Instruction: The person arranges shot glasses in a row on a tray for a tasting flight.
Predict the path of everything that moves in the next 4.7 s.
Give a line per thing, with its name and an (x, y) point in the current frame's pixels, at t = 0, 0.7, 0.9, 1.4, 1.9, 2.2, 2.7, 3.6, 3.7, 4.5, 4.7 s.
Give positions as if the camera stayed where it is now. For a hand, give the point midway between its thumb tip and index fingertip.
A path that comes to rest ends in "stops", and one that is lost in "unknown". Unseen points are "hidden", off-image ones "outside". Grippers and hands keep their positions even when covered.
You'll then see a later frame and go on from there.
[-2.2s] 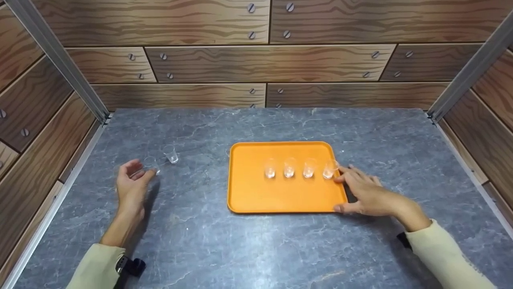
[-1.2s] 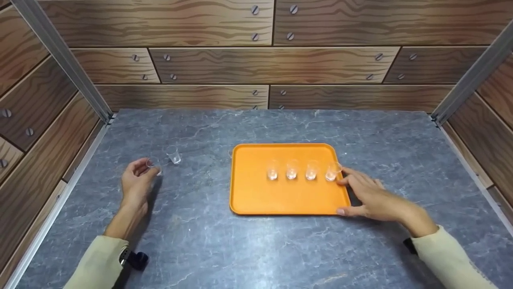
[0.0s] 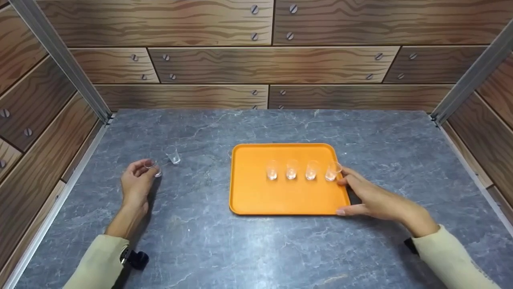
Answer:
clear shot glass: (155, 169) (156, 171) (158, 173) (172, 173) (189, 173) (201, 174) (220, 173) (238, 170) (240, 170) (252, 171) (253, 170)
left hand: (165, 168) (164, 168) (168, 170) (182, 170) (200, 171) (213, 172) (231, 172) (249, 170) (250, 170) (262, 171) (263, 171)

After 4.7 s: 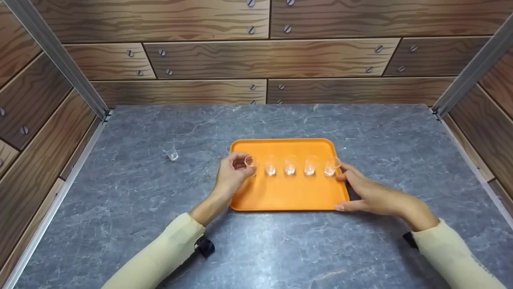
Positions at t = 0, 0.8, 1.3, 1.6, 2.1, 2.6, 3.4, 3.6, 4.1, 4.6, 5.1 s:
left hand: (261, 167) (261, 167) (256, 164) (254, 164) (247, 164) (235, 164) (210, 166) (201, 166) (180, 161) (175, 154) (180, 154)

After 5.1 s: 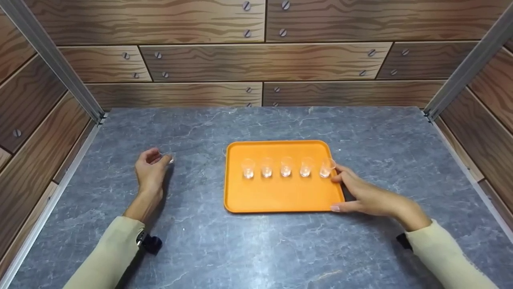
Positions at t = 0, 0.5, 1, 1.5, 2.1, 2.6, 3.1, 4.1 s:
clear shot glass: (167, 155) (166, 156) (172, 158) (188, 160) (201, 164) (214, 167) (223, 167) (230, 170)
left hand: (176, 156) (177, 156) (181, 157) (197, 159) (211, 163) (222, 166) (232, 167) (240, 170)

